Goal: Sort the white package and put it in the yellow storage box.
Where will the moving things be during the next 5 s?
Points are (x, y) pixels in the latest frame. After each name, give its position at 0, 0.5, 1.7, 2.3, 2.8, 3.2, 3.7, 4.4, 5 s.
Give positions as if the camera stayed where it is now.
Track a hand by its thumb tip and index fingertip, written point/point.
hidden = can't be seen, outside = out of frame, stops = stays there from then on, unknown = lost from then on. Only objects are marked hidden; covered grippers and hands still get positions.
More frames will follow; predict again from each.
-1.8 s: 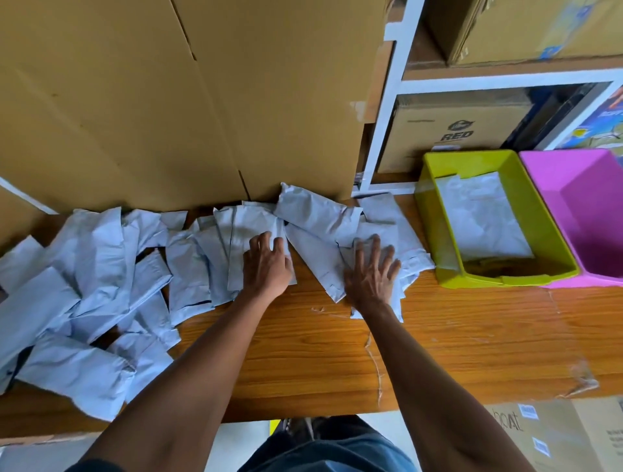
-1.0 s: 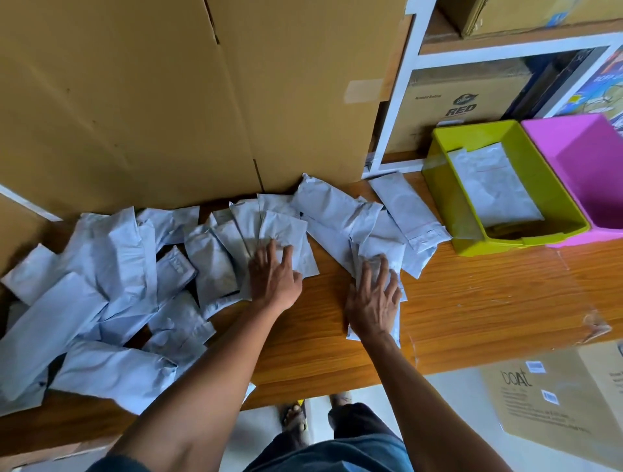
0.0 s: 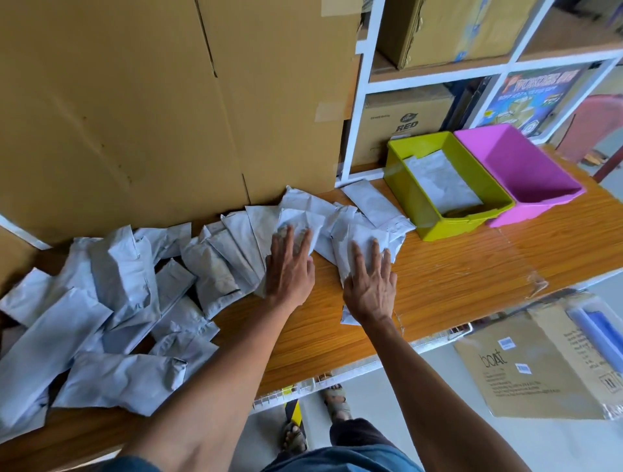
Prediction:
white package: (292, 248) (368, 218) (437, 157) (440, 146) (428, 173) (424, 179) (422, 183) (426, 179) (426, 179)
white package: (366, 272) (425, 235) (465, 172) (455, 175) (451, 178) (449, 181) (446, 181) (456, 179) (456, 179)
left hand: (310, 259)/(307, 228) (380, 226)/(380, 194) (444, 157)/(433, 137) (450, 146)/(436, 129) (441, 167)/(421, 156) (434, 170)/(420, 156) (433, 181)/(420, 164) (433, 160)/(424, 154) (346, 219)/(337, 204)
right hand: (351, 281)/(356, 246) (405, 244)/(417, 208) (446, 175)/(447, 151) (440, 176)/(441, 157) (441, 185)/(443, 165) (437, 182)/(434, 161) (435, 179)/(435, 161) (446, 166)/(440, 157) (370, 228)/(368, 212)

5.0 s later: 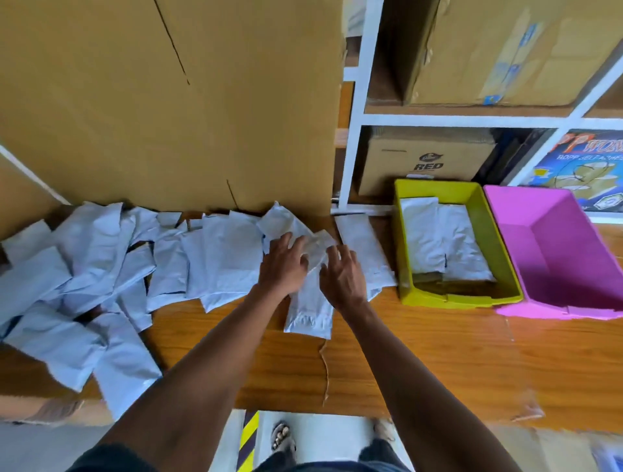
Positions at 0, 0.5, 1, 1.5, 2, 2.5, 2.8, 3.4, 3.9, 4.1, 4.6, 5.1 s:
white package: (287, 231) (287, 232) (279, 245) (276, 252) (280, 255) (269, 262) (290, 256) (388, 246) (425, 228) (426, 227) (421, 237) (422, 235)
white package: (312, 292) (312, 290) (324, 286) (320, 294) (321, 290) (320, 296) (348, 295) (465, 265) (472, 236) (466, 234) (459, 239) (459, 238)
left hand: (305, 256)/(304, 237) (302, 251)/(312, 226) (280, 270)/(300, 260) (280, 261)/(289, 240) (288, 258)/(296, 228) (278, 265)/(286, 231) (301, 262)/(310, 223) (408, 243)/(413, 209) (446, 220)/(438, 191) (447, 216)/(438, 189) (441, 233)/(438, 202) (440, 224)/(430, 199)
right hand: (329, 273)/(333, 255) (290, 297)/(326, 269) (304, 300)/(329, 276) (294, 298)/(321, 275) (300, 289)/(317, 263) (300, 293)/(312, 261) (326, 289)/(343, 252) (437, 252)/(460, 219) (443, 226)/(461, 199) (440, 225)/(454, 201) (458, 235)/(463, 210) (451, 231)/(458, 210)

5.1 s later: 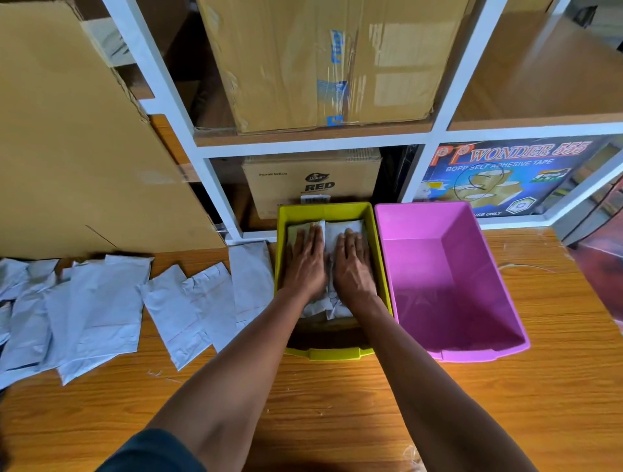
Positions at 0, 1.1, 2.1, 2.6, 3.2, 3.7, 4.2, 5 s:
white package: (119, 306) (119, 306) (119, 306) (121, 304) (98, 324) (101, 327) (103, 324) (73, 324)
white package: (175, 315) (175, 315) (175, 315) (169, 308) (137, 345) (153, 349) (166, 345) (148, 353)
left hand: (328, 253)/(316, 225) (307, 247)/(308, 225) (106, 319)/(106, 303) (128, 311)/(124, 282) (102, 340)/(94, 307) (115, 338)/(110, 303) (103, 334)/(112, 296) (72, 335)/(73, 293)
right hand: (342, 259)/(349, 234) (339, 255)/(338, 235) (156, 333)/(163, 308) (140, 319)/(158, 293) (97, 350)/(129, 314) (117, 349)/(141, 316) (145, 342)/(150, 315) (119, 343)/(129, 313)

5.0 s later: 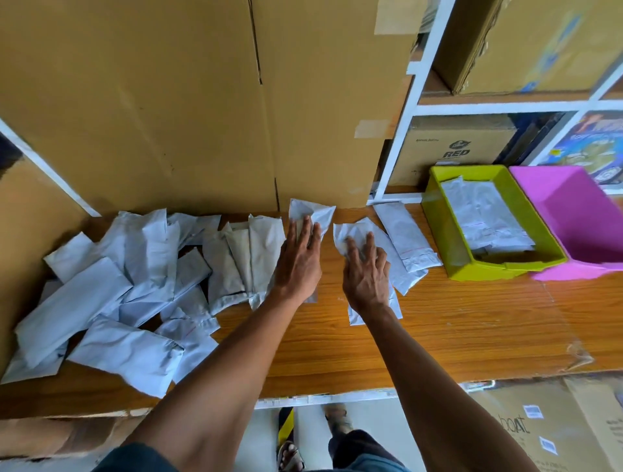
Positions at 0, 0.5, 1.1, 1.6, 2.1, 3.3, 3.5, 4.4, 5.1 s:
white package: (305, 248) (394, 239) (491, 206) (480, 204) (470, 208) (465, 211) stops
white package: (365, 272) (457, 264) (531, 225) (516, 211) (508, 209) (495, 212) (493, 213) (502, 213) (502, 213)
white package: (391, 261) (391, 261) (391, 261) (391, 261) (391, 261) (391, 261) (391, 261) (391, 261) (379, 253)
left hand: (308, 255)/(314, 220) (396, 246)/(409, 204) (490, 212)/(500, 175) (488, 199)/(475, 175) (491, 193)/(466, 180) (482, 197)/(465, 182) (482, 198)/(466, 183) (406, 236)/(401, 220) (404, 268)/(380, 235)
right hand: (349, 261)/(352, 239) (443, 249)/(455, 224) (519, 211)/(527, 191) (503, 199)/(506, 182) (492, 199)/(497, 180) (478, 205)/(481, 185) (476, 206)/(478, 188) (435, 227)/(427, 216) (397, 249)/(409, 227)

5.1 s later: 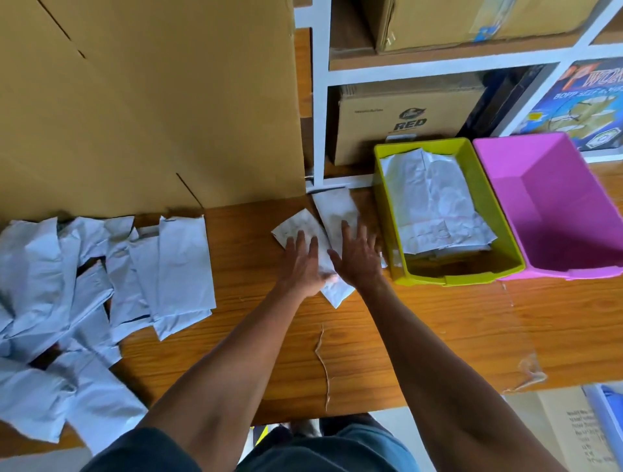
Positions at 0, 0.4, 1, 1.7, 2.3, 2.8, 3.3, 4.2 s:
white package: (311, 256) (281, 263) (268, 262) (265, 264) (257, 274) (255, 278) (272, 242) (414, 189)
white package: (347, 229) (342, 243) (339, 257) (339, 261) (341, 274) (335, 299) (343, 258) (469, 192)
left hand: (338, 275)/(314, 234) (273, 285)/(286, 240) (293, 271)/(287, 239) (279, 274)/(282, 246) (278, 289)/(277, 259) (262, 297)/(266, 271) (284, 260)/(283, 229) (435, 186)/(419, 164)
right hand: (331, 252)/(347, 223) (325, 263)/(340, 235) (311, 261)/(330, 246) (320, 268)/(323, 246) (333, 290)/(326, 257) (319, 301)/(324, 277) (327, 267)/(331, 237) (454, 189)/(460, 161)

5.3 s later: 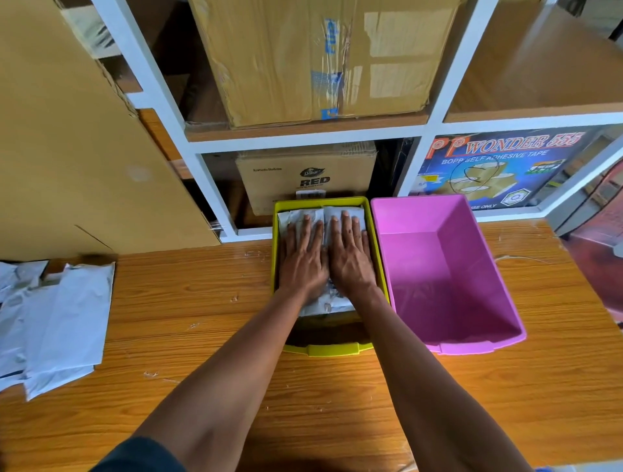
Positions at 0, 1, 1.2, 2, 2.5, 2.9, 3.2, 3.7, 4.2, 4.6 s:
white package: (78, 317) (78, 317) (78, 317) (78, 317) (78, 317) (79, 313) (101, 310) (136, 302) (159, 300) (173, 305)
white package: (39, 331) (39, 331) (39, 331) (39, 331) (39, 331) (39, 331) (53, 333) (96, 326) (101, 319) (101, 318)
left hand: (326, 248)/(318, 221) (326, 253)/(319, 229) (327, 256)/(320, 231) (209, 285)/(210, 259) (37, 352)/(42, 337) (9, 346)/(10, 335) (30, 340)/(25, 326) (93, 330)/(90, 306) (107, 324)/(107, 295) (117, 316)/(112, 290)
right hand: (330, 246)/(340, 218) (330, 252)/(337, 227) (331, 254)/(337, 228) (237, 273)/(236, 259) (66, 338)/(79, 318) (29, 345)/(66, 306) (63, 340)/(84, 305) (103, 325)/(127, 303) (121, 321)/(135, 291) (129, 314)/(147, 283)

